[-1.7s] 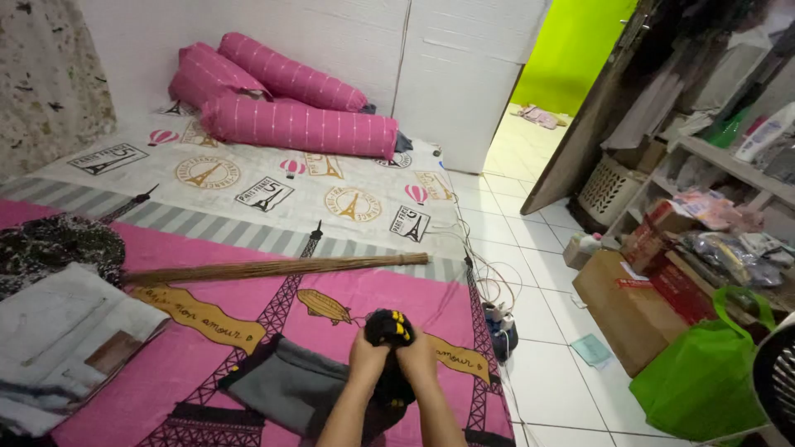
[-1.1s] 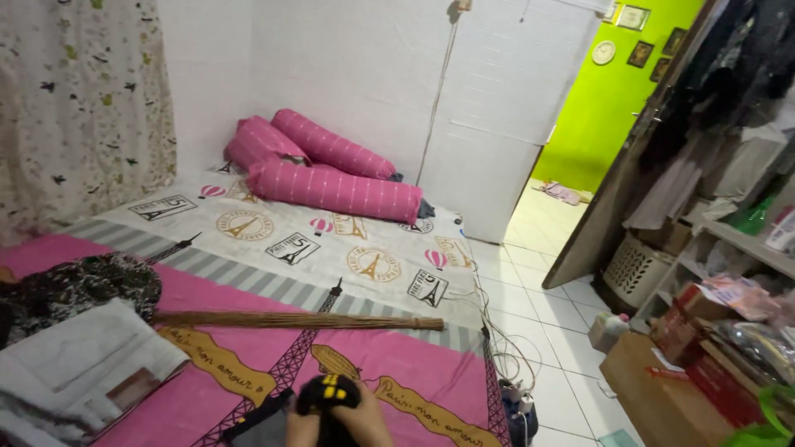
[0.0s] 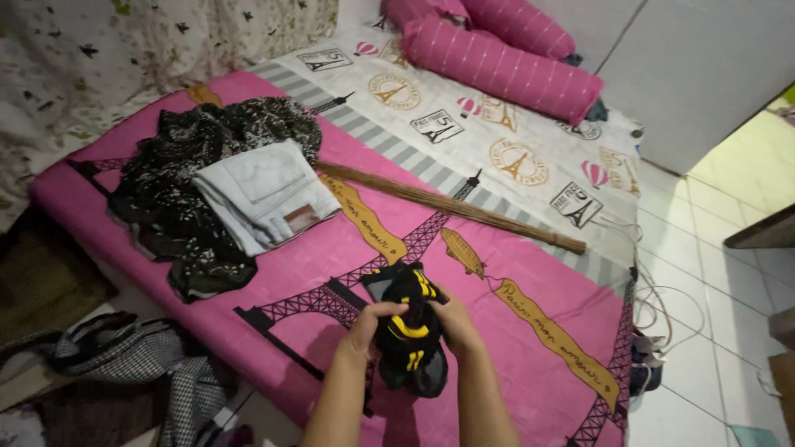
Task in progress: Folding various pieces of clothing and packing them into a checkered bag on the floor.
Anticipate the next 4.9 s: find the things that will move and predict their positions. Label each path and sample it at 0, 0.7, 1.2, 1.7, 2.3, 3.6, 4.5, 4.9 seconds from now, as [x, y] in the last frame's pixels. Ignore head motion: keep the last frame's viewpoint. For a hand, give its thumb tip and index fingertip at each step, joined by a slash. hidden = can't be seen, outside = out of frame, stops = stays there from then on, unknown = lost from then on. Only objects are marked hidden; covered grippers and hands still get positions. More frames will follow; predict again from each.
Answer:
black pants with yellow stripes: [409, 330] [396, 320] [388, 314] [423, 296] [403, 299] [498, 315] [464, 308] [448, 298]
left hand: [401, 307]/[415, 308] [345, 279]/[347, 300] [359, 275]/[345, 275] [403, 297]/[378, 324] [368, 275]/[371, 262] [501, 288]/[489, 294] [469, 283]/[469, 295] [410, 271]/[404, 284]
right hand: [423, 302]/[418, 283] [439, 279]/[437, 278] [406, 309]/[434, 249] [451, 283]/[454, 271] [444, 280]/[465, 266] [515, 338]/[515, 326] [471, 324]/[466, 307] [494, 281]/[499, 272]

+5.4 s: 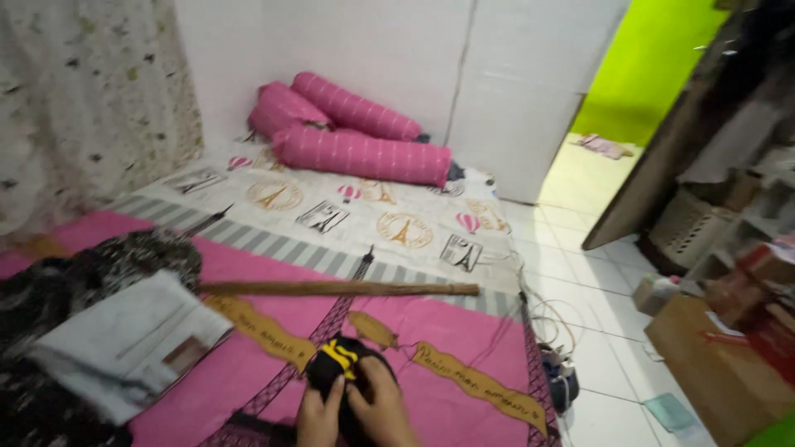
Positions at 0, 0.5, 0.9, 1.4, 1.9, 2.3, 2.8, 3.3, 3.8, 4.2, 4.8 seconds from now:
black pants with yellow stripes: [345, 379] [349, 435] [351, 419] [362, 402] [345, 432] [321, 416] [341, 431] [348, 432] [332, 438] outside outside
left hand: [340, 379]/[332, 366] [329, 392]/[348, 387] [303, 384]/[309, 391] [333, 385]/[315, 377] [313, 383]/[312, 370] [356, 393]/[354, 379] [302, 379]/[299, 376] [346, 391]/[338, 378] [300, 382]/[310, 367] [307, 380]/[312, 367] [323, 424]/[308, 419]
right hand: [352, 387]/[365, 359] [352, 409]/[350, 386] [386, 369]/[372, 366] [405, 358]/[401, 355] [379, 371]/[376, 361] [340, 420]/[337, 414] [379, 378]/[373, 375] [384, 366]/[382, 375] [347, 378]/[350, 375] [333, 388]/[341, 383] [451, 340]/[456, 352]

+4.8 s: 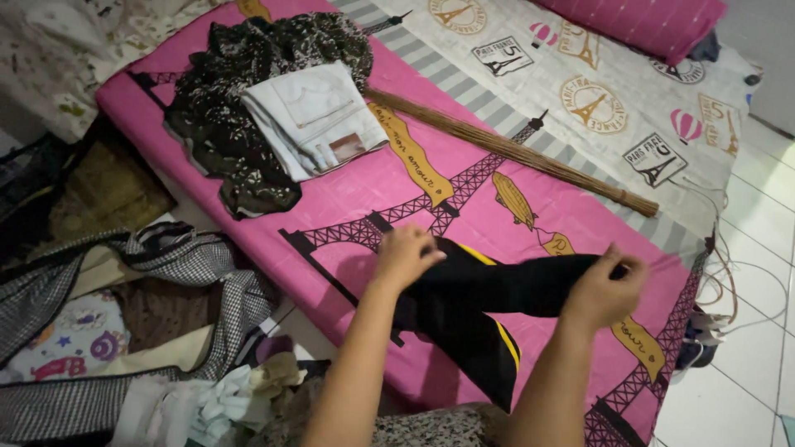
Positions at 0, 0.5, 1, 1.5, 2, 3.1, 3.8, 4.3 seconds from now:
black pants with yellow stripes: [466, 296] [451, 281] [460, 161] [420, 223] [417, 229] [459, 220] [483, 211] [503, 113]
left hand: [443, 259]/[431, 249] [440, 263]/[439, 243] [457, 197]/[472, 186] [415, 260]/[411, 253] [374, 218]/[362, 216] [449, 197]/[452, 193] [498, 153]/[502, 121] [445, 81]/[475, 49]
right hand: [612, 243]/[608, 257] [456, 295]/[469, 234] [501, 178]/[526, 156] [428, 249]/[430, 242] [461, 236]/[463, 225] [467, 221]/[483, 196] [591, 145]/[581, 135] [595, 112]/[606, 71]

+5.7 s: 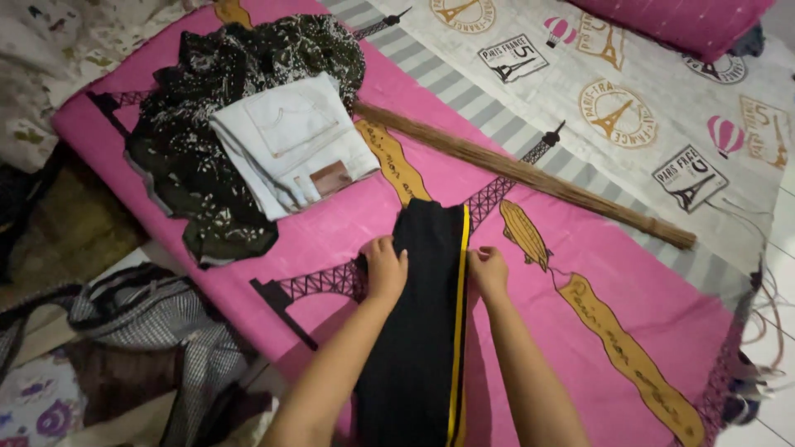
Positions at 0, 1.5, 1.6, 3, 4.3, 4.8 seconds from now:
black pants with yellow stripes: [419, 317] [411, 358] [408, 353] [414, 301] [70, 293] [64, 372]
black and white checkered bag: [118, 354] [118, 354] [118, 354] [118, 354] [128, 364] [153, 340]
left hand: [405, 250]/[392, 236] [416, 313]/[421, 275] [407, 320]/[411, 279] [394, 300]/[363, 289] [31, 400]/[14, 386] [38, 411]/[45, 407]
right hand: [472, 249]/[483, 246] [428, 309]/[429, 275] [445, 295]/[445, 266] [396, 346]/[410, 297] [96, 307]/[108, 289] [91, 422]/[48, 387]

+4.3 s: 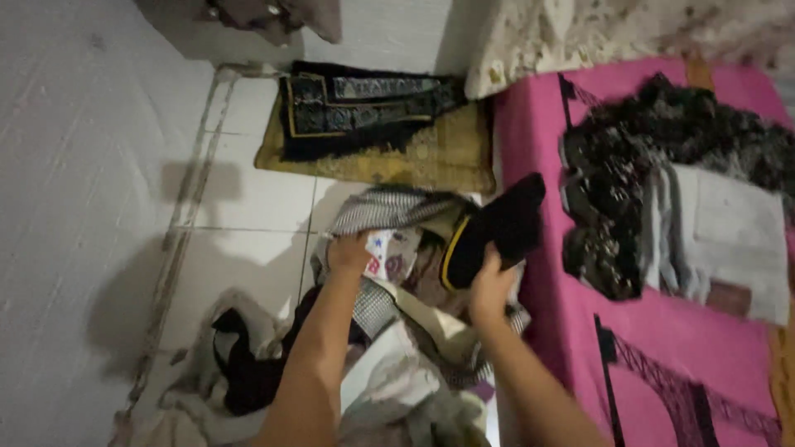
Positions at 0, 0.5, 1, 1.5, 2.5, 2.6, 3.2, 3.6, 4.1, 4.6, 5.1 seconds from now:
black pants with yellow stripes: [494, 231] [394, 248] [383, 249] [385, 247] [378, 238] [380, 237] [373, 250] [369, 259] stops
folded light blue jeans: [717, 242] [717, 242] [717, 242] [717, 242] [717, 242] [717, 242] [717, 242] [717, 242] [717, 242] [702, 289] [599, 341]
black and white checkered bag: [416, 276] [436, 271] [433, 276] [433, 273] [425, 259] [429, 256] [418, 256] [392, 276] stops
left hand: [366, 246]/[364, 228] [355, 252]/[356, 251] [357, 263]/[355, 264] [386, 270]/[376, 244] [359, 224]/[357, 230] [358, 233]/[358, 235] [355, 301]/[365, 291] [440, 271]/[439, 269] [571, 330]/[572, 317] [573, 315]/[562, 307] [536, 331]/[527, 298]
right hand: [487, 248]/[492, 239] [378, 292]/[383, 250] [364, 284]/[366, 259] [407, 225]/[409, 233] [376, 250]/[375, 235] [378, 260]/[367, 239] [355, 282]/[343, 242] [430, 259]/[424, 239] [641, 292]/[647, 260] [682, 309]/[675, 281] [594, 323]/[586, 295]

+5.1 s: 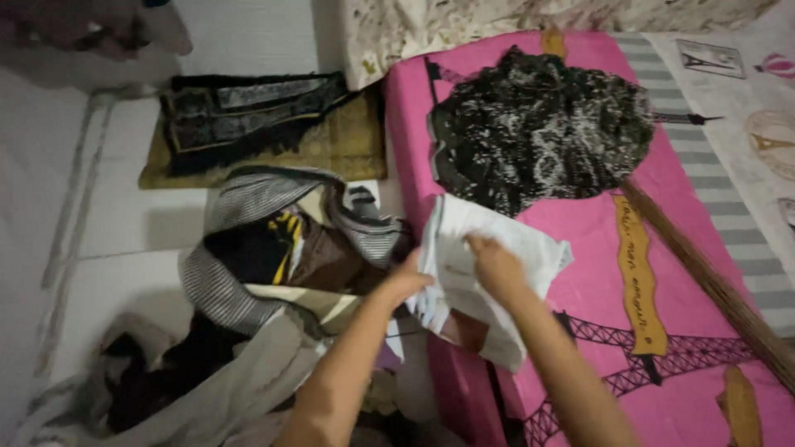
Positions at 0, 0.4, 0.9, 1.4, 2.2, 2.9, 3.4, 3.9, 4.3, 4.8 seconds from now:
folded light blue jeans: [487, 276] [477, 283] [339, 193] [321, 286] [346, 255] [346, 246] [344, 248] [346, 252] [344, 244] [356, 238]
black and white checkered bag: [296, 252] [296, 252] [296, 252] [296, 252] [320, 233] [327, 233] [318, 237] [320, 249] [316, 238] [338, 238]
left hand: [438, 281]/[430, 253] [432, 261]/[439, 241] [251, 232]/[285, 237] [288, 268]/[278, 239] [372, 309]/[371, 292] [363, 314]/[364, 301] [349, 327]/[352, 314] [311, 280]/[312, 280] [297, 239]/[293, 218] [370, 268]/[367, 239]
right hand: [477, 259]/[467, 236] [462, 264]/[459, 240] [384, 182]/[381, 152] [350, 264]/[349, 269] [383, 239]/[393, 245] [378, 238]/[385, 231] [379, 246]/[389, 231] [321, 250]/[302, 239] [325, 231]/[326, 209] [377, 214]/[370, 211]

